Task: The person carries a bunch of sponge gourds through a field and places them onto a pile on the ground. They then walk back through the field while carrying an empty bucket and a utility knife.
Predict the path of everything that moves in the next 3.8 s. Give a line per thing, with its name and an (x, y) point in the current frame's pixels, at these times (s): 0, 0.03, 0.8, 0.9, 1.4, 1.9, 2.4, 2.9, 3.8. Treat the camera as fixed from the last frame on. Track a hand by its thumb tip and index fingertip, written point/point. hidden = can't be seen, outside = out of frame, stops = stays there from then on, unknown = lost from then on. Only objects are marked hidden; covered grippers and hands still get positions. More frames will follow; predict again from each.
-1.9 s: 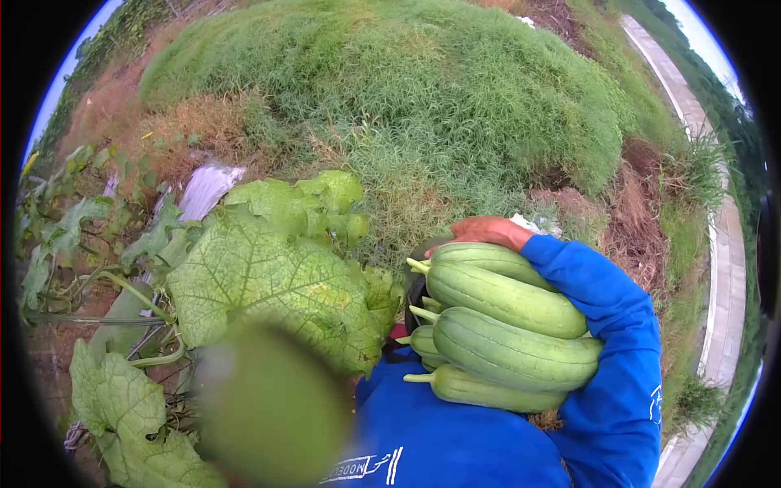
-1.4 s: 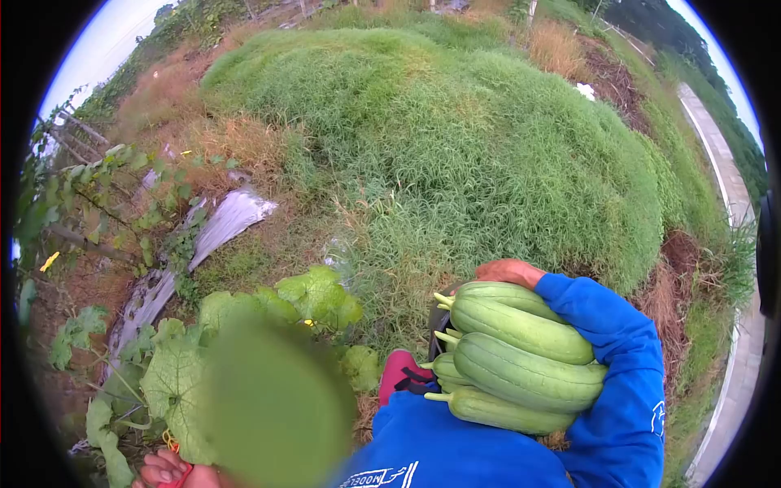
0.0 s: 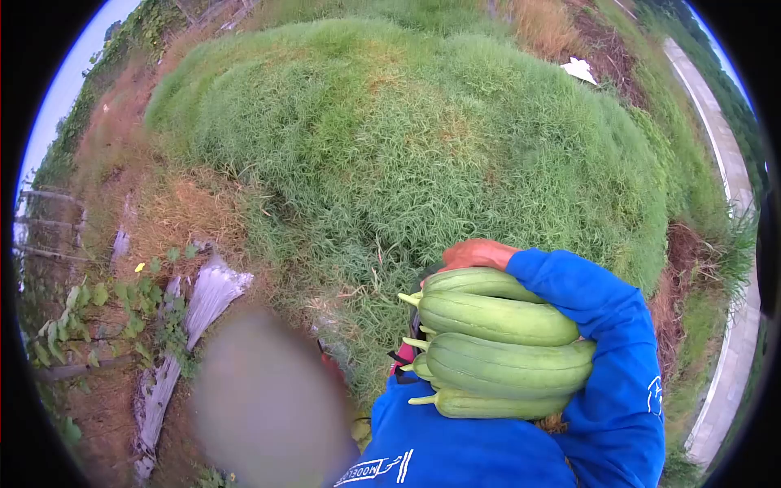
bunch of green sponge gourds: (500, 345) (501, 337) (531, 68) (533, 55) outside outside outside outside outside
black bucket: (421, 305) (420, 298) (474, 59) (477, 47) outside outside outside outside outside
red utility knife: (323, 351) (320, 344) (381, 25) (385, 32) outside outside outside outside (373, 15)
left hand: (331, 360)/(337, 365) (329, 351)/(335, 357) (389, 25)/(390, 32) (397, 31)/(400, 37) outside outside outside outside (376, 14)/(379, 16)
right hand: (444, 276)/(456, 279) (441, 268)/(457, 272) (474, 42)/(477, 48) (484, 33)/(487, 38) outside outside outside outside outside

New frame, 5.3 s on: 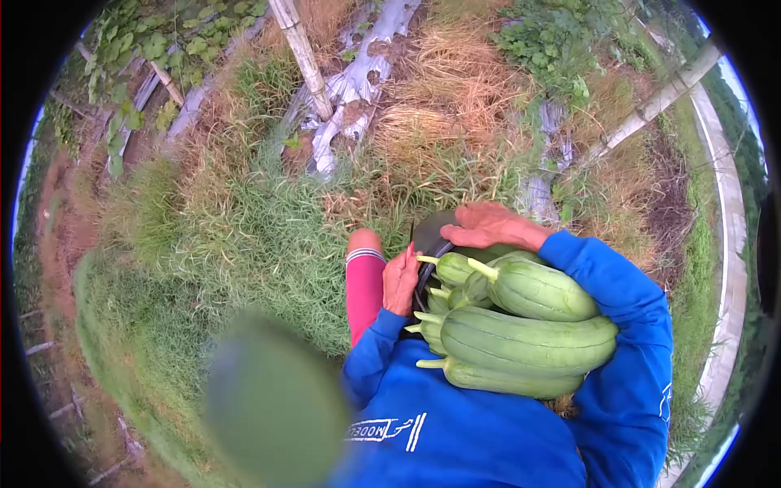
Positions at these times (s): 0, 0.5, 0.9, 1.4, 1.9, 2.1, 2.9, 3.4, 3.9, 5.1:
bunch of green sponge gourds: (519, 325) (505, 75) (491, 28) outside outside outside outside outside outside outside
black bucket: (430, 250) (440, 41) (442, 6) outside outside outside outside outside outside outside
red utility knife: (410, 248) (421, 38) (429, 2) outside outside outside outside outside outside outside
left hand: (415, 253)/(418, 259) (425, 38)/(428, 50) (435, 2)/(434, 13) outside outside outside outside outside outside outside
right hand: (451, 244)/(466, 232) (450, 20)/(460, 35) outside/(466, 4) outside outside outside outside outside outside outside

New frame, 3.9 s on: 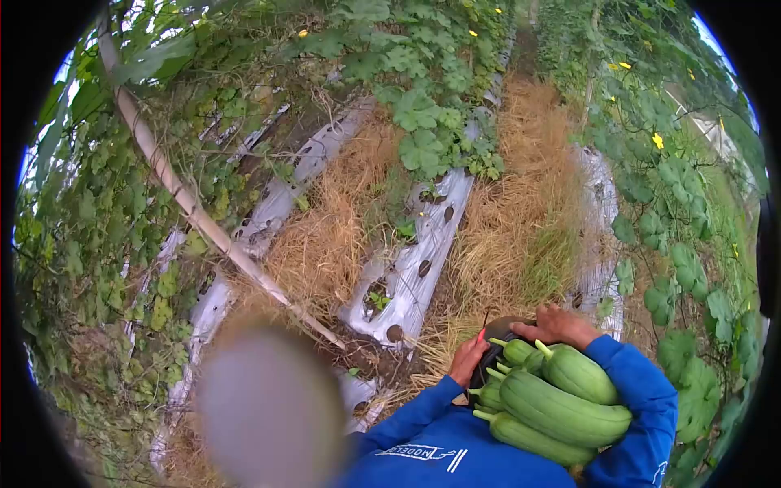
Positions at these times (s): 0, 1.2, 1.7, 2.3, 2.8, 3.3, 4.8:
bunch of green sponge gourds: (553, 400) (533, 111) (541, 81) (546, 72) (545, 62) (549, 53) (528, 34)
black bucket: (495, 344) (507, 112) (518, 87) (525, 71) (526, 58) (532, 51) (516, 33)
red utility knife: (482, 332) (499, 102) (509, 84) (520, 69) (522, 55) (527, 51) (513, 34)
left hand: (488, 343)/(494, 347) (503, 100)/(508, 105) (512, 84)/(515, 89) (523, 73)/(523, 73) (524, 56)/(525, 59) (530, 53)/(531, 54) (515, 34)/(515, 36)
right hand: (514, 328)/(546, 319) (518, 97)/(526, 101) (520, 69)/(527, 78) (531, 63)/(533, 68) (535, 53)/(534, 55) (534, 45)/(541, 51) (518, 28)/(522, 32)

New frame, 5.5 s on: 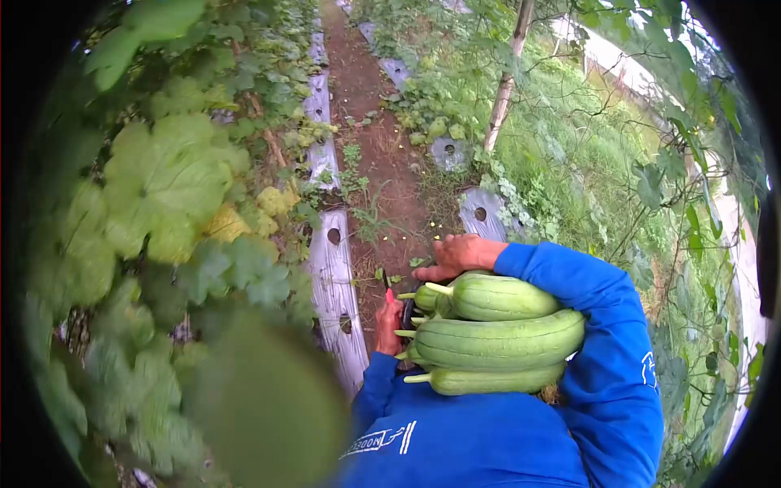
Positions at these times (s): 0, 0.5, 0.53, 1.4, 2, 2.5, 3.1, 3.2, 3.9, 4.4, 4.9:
bunch of green sponge gourds: (493, 334) (452, 172) (451, 166) (394, 59) (374, 43) (359, 27) (355, 18) (354, 18) (352, 8) (347, 5) (345, 3)
black bucket: (409, 317) (382, 165) (381, 159) (364, 68) (349, 48) (341, 33) (340, 23) (340, 22) (342, 16) (336, 9) (335, 7)
red utility knife: (388, 292) (382, 150) (381, 144) (356, 71) (343, 46) (336, 35) (336, 25) (337, 23) (339, 21) (333, 10) (332, 9)
left hand: (394, 302)/(400, 311) (393, 157)/(402, 156) (394, 148)/(402, 148) (362, 74)/(364, 75) (345, 47)/(348, 49) (338, 35)/(340, 37) (338, 26)/(340, 27) (339, 23)/(340, 25) (341, 21)/(342, 22) (335, 10)/(336, 10) (333, 10)/(334, 10)
right hand: (418, 275)/(448, 256) (405, 137)/(413, 140) (403, 133)/(410, 136) (367, 49)/(379, 53) (354, 40)/(354, 43) (342, 24)/(349, 27) (342, 16)/(347, 19) (343, 14)/(346, 19) (343, 6)/(346, 9) (337, 4)/(341, 6) (335, 2)/(339, 5)

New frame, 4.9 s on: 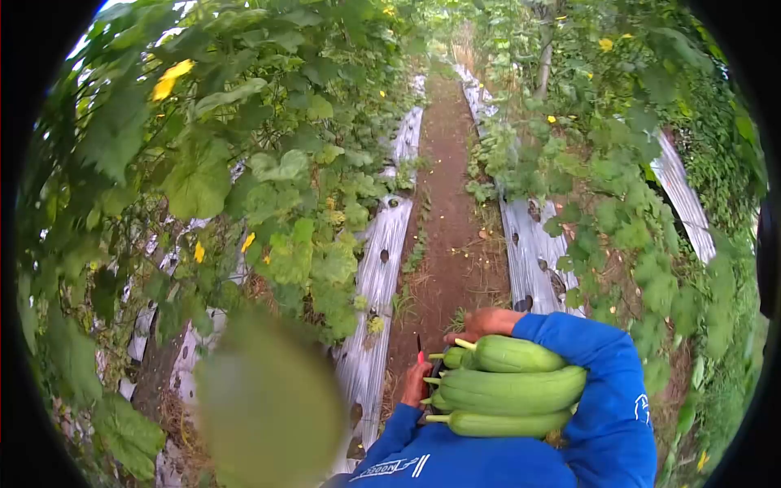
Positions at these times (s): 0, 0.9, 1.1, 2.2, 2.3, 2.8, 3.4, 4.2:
bunch of green sponge gourds: (506, 386) (454, 168) (441, 147) (447, 94) (450, 96) (455, 88) (453, 77) (446, 64)
black bucket: (437, 370) (409, 172) (406, 153) (430, 97) (432, 98) (437, 90) (438, 76) (436, 68)
red utility knife: (421, 354) (400, 163) (402, 153) (428, 98) (430, 97) (433, 89) (435, 74) (433, 68)
left hand: (426, 364)/(431, 370) (403, 166)/(406, 169) (404, 154)/(408, 157) (428, 99)/(430, 100) (430, 98)/(432, 99) (434, 89)/(437, 91) (436, 74)/(437, 75) (435, 69)/(435, 69)
right hand: (449, 341)/(468, 332) (419, 153)/(419, 157) (413, 135)/(415, 140) (433, 87)/(443, 91) (437, 89)/(447, 93) (442, 83)/(442, 86) (443, 73)/(442, 75) (437, 62)/(440, 64)

